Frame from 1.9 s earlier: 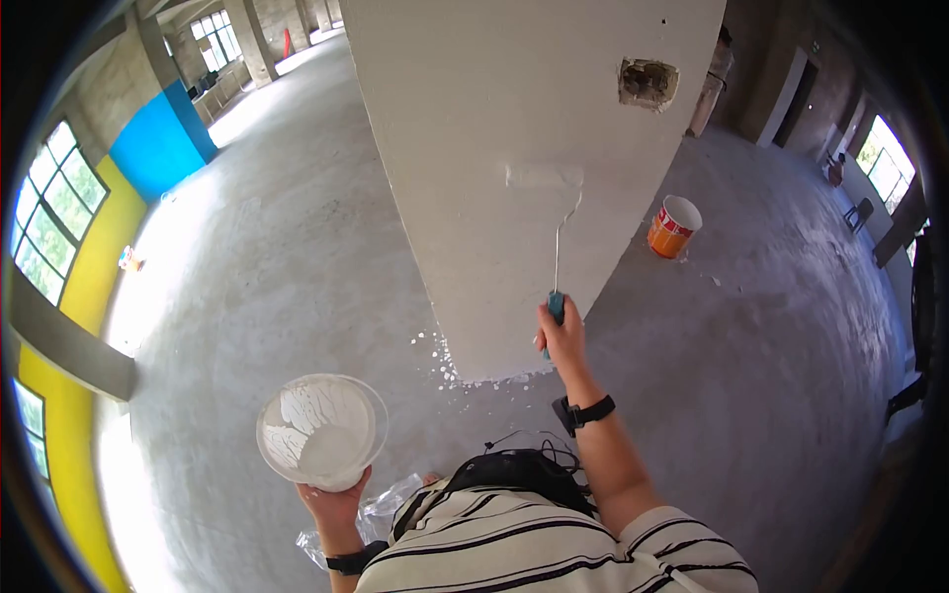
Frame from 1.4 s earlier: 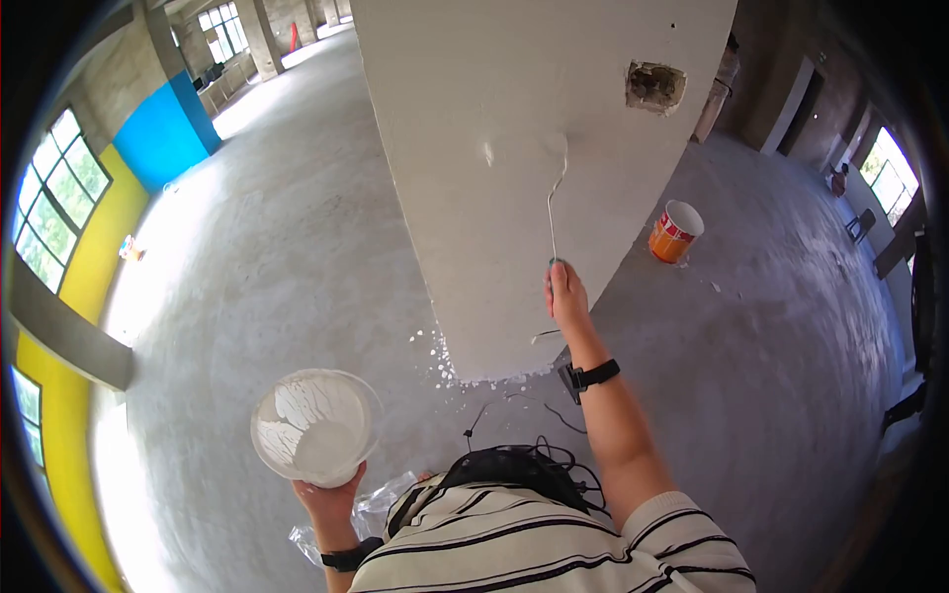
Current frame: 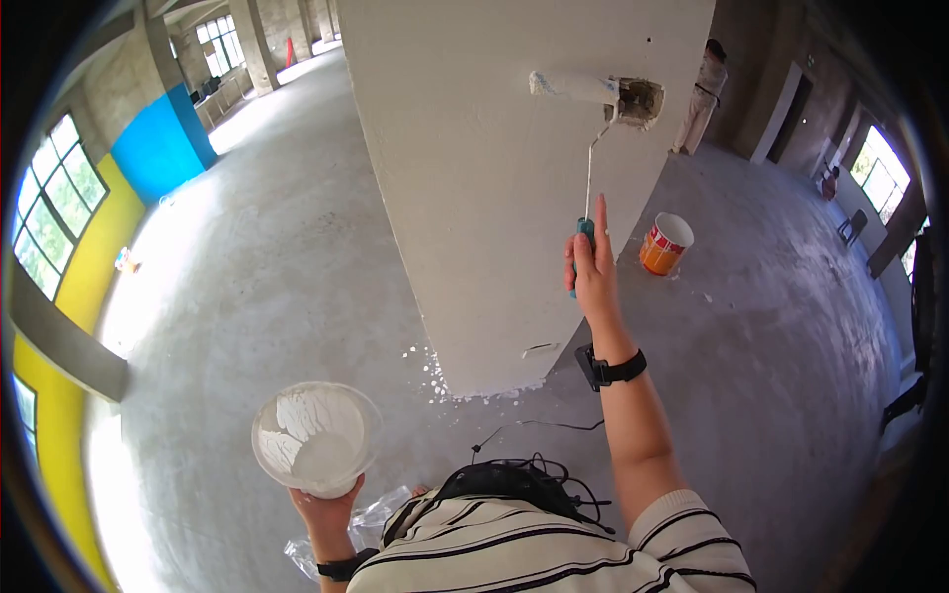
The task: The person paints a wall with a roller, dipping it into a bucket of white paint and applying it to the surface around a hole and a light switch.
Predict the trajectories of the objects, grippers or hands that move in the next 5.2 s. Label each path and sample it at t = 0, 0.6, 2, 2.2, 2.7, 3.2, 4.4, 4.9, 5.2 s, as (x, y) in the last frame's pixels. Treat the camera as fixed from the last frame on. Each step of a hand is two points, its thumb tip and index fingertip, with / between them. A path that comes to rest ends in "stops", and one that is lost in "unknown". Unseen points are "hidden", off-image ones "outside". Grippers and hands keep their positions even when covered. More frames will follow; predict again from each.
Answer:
small white paint bucket: hidden (318, 437) (318, 435) (320, 436) (317, 435) (320, 436) (326, 440) (359, 445) (366, 444)
paint roller with teal handle: (592, 147) (555, 284) (546, 306) (570, 263) (573, 239) (586, 273) (579, 309) (437, 407) (382, 445)
right hand: (580, 231)/(590, 201) (555, 341)/(563, 338) (545, 363)/(547, 368) (563, 324)/(560, 333) (562, 301)/(565, 302) (585, 333)/(584, 340) (580, 365)/(580, 372) (526, 463)/(516, 433) (475, 478)/(447, 448)

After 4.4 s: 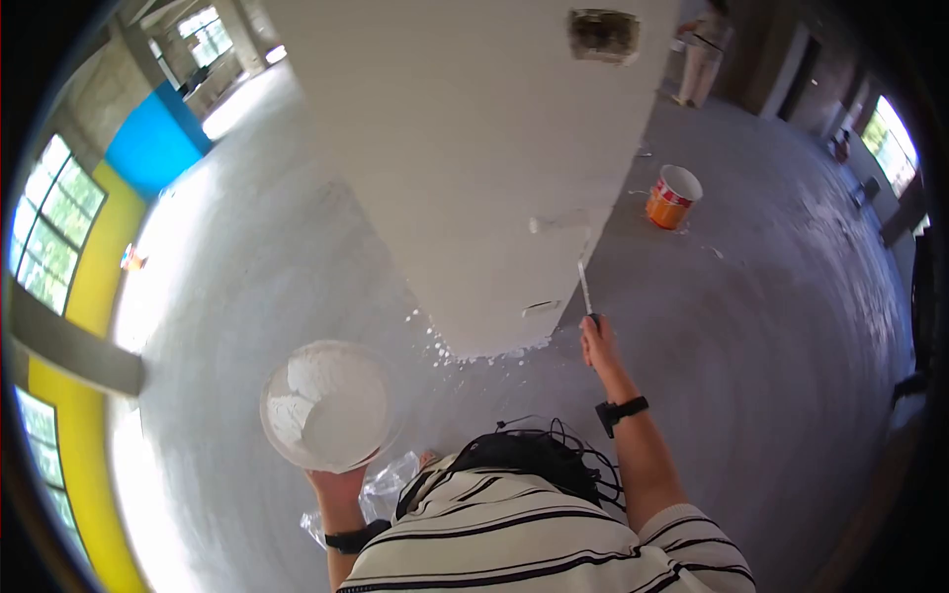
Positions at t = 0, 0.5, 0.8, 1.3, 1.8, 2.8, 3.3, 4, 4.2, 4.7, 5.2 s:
small white paint bucket: (328, 406) (360, 408) (367, 408) (374, 412) (359, 407) (348, 398) (347, 395) (344, 396) stops
paint roller with teal handle: (580, 261) (428, 365) (377, 407) (386, 413) (384, 411) (394, 387) (397, 378) (395, 395) (382, 399) (442, 315) (385, 411)
left hand: (324, 439)/(328, 411) (293, 429)/(313, 398) (297, 428)/(318, 399) (311, 424)/(331, 404) (295, 422)/(318, 396) (311, 418)/(324, 395) (303, 417)/(318, 391) (308, 416)/(324, 391) (304, 419)/(320, 391) stops
right hand: (583, 319)/(584, 326) (518, 422)/(506, 390) (468, 438)/(439, 407) (458, 431)/(440, 406) (460, 442)/(448, 409) (478, 435)/(461, 430) (479, 442)/(468, 410) (480, 420)/(479, 401) (476, 433)/(471, 410) (489, 407)/(495, 386) (498, 406)/(461, 388)

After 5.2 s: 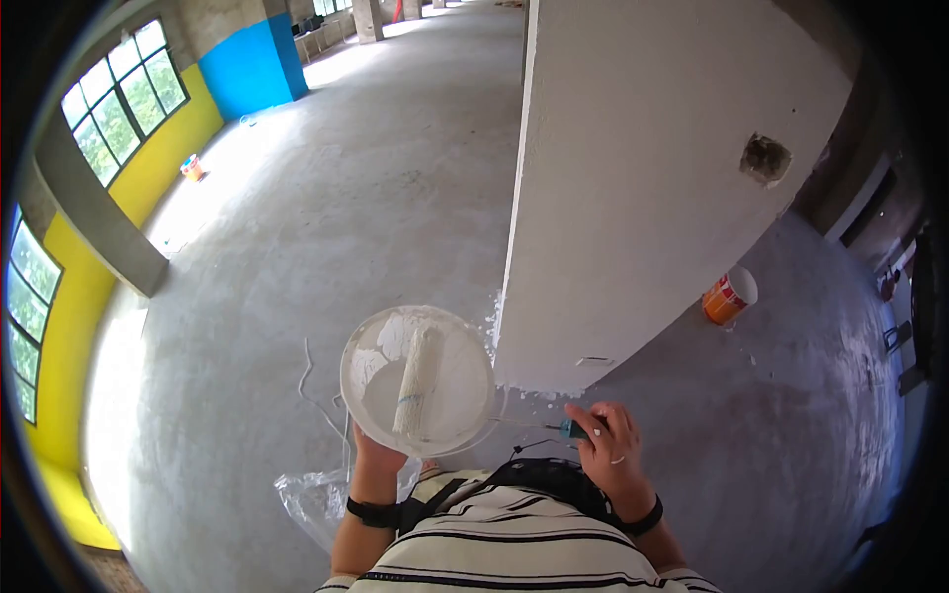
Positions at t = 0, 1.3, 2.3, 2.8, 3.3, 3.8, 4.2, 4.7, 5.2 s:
small white paint bucket: (417, 381) (360, 396) (363, 392) (367, 393) (369, 393) (365, 391) (361, 397) stops
paint roller with teal handle: (477, 409) (589, 188) (578, 190) (556, 274) (563, 228) (563, 190) (564, 192) (560, 249) (589, 166)
left hand: (365, 392)/(391, 370) (318, 418)/(350, 393) (330, 415)/(356, 392) (320, 416)/(351, 392) (323, 414)/(356, 391) (329, 414)/(356, 391) (326, 420)/(355, 397) (318, 425)/(349, 400) (319, 426)/(350, 402)
right hand: (586, 434)/(570, 408) (578, 262)/(571, 270) (566, 257)/(559, 273) (545, 335)/(545, 341) (556, 296)/(551, 312) (554, 264)/(550, 281) (554, 261)/(548, 280) (554, 311)/(546, 327) (576, 237)/(566, 258)

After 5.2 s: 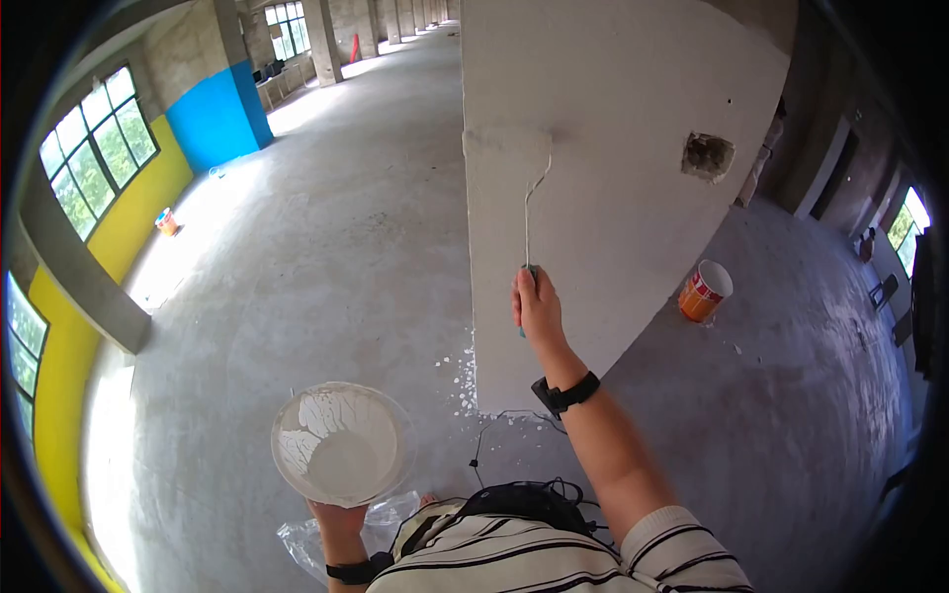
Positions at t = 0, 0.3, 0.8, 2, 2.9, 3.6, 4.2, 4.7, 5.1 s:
paint roller with teal handle: (528, 196) (521, 283) (549, 213) (562, 251) (568, 288) (545, 262) (528, 237) (561, 286) (577, 180)
right hand: (522, 267)/(516, 287) (517, 344)/(514, 357) (536, 290)/(529, 312) (553, 320)/(544, 336) (561, 344)/(555, 360) (546, 330)/(546, 344) (522, 303)/(519, 315) (549, 345)/(539, 362) (571, 255)/(558, 276)

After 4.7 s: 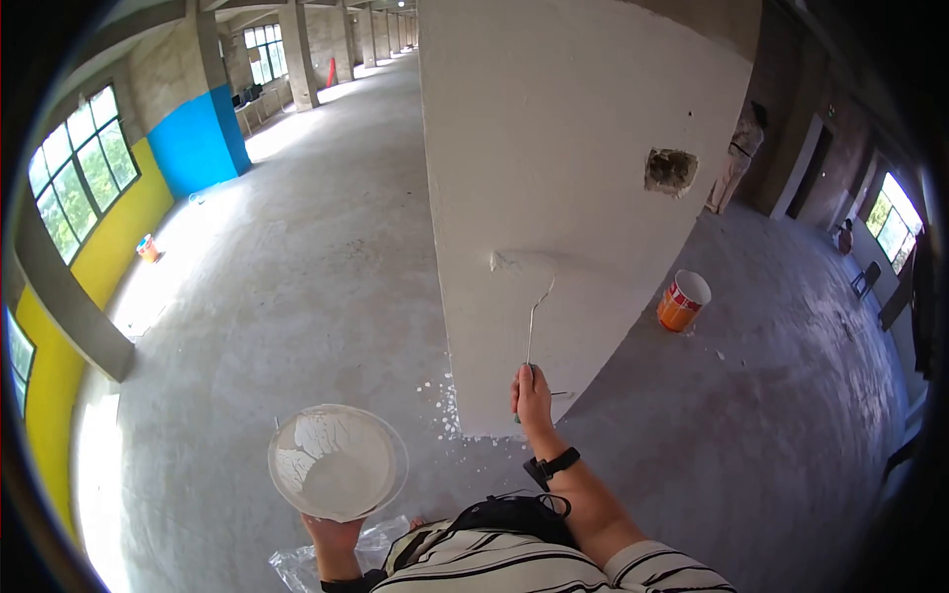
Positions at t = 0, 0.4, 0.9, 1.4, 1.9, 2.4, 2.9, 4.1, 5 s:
small white paint bucket: (335, 461) (335, 460) (334, 458) (339, 463) (337, 463) (337, 460) (350, 459) (359, 448) (366, 451)
paint roller with teal handle: (534, 307) (542, 205) (524, 288) (545, 333) (563, 316) (610, 220) (575, 338) (581, 309) (614, 289)
left hand: (297, 486)/(326, 463) (297, 484)/(326, 461) (298, 482)/(326, 460) (303, 486)/(330, 465) (304, 489)/(333, 466) (307, 482)/(334, 463) (314, 482)/(343, 461) (328, 480)/(347, 453) (332, 472)/(359, 453)
right hand: (524, 365)/(516, 383) (539, 277)/(529, 299) (518, 346)/(515, 359) (537, 388)/(528, 401) (554, 368)/(546, 384) (601, 286)/(589, 307) (574, 387)/(572, 399) (578, 367)/(585, 363) (606, 349)/(611, 345)

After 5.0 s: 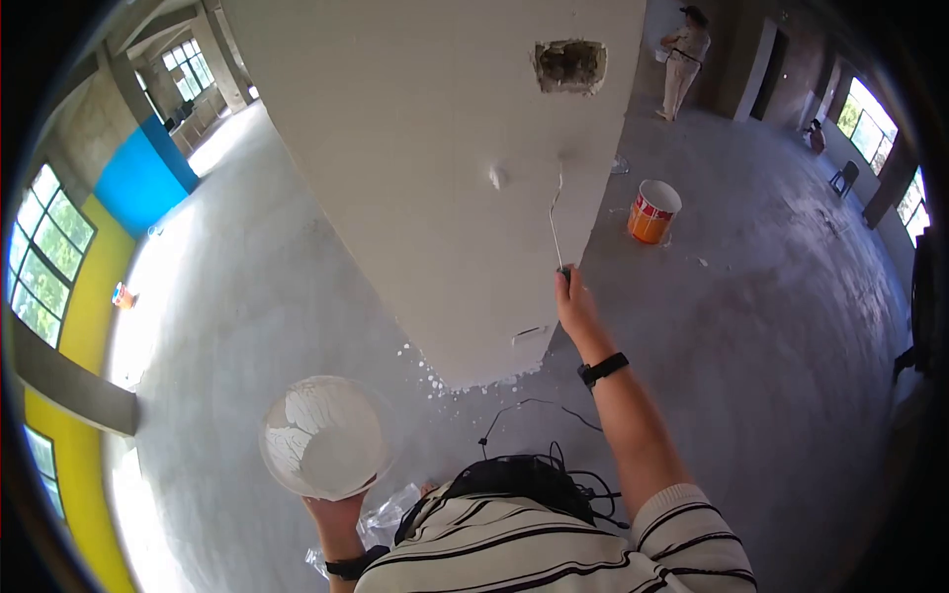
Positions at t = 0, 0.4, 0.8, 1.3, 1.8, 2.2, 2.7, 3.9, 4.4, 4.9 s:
small white paint bucket: (325, 437) (326, 438) (325, 439) (324, 438) (331, 434) (319, 438) (315, 444) (320, 442) (331, 442) (332, 458)
paint roller with teal handle: (552, 212) (541, 292) (542, 270) (549, 207) (524, 309) (474, 258) (469, 275) (580, 356) (607, 355) (611, 368)
left hand: (296, 467)/(320, 441) (297, 468)/(324, 443) (296, 469)/(324, 444) (309, 467)/(324, 441) (296, 465)/(324, 439) (295, 472)/(319, 446) (290, 477)/(314, 450) (296, 473)/(322, 449) (305, 475)/(335, 449) (304, 492)/(332, 464)
right hand: (555, 280)/(562, 273) (550, 343)/(558, 341) (547, 325)/(550, 325) (546, 275)/(551, 274) (537, 362)/(548, 356) (495, 320)/(506, 312) (484, 331)/(495, 322) (577, 406)/(584, 402) (602, 402)/(606, 404) (604, 414)/(608, 414)

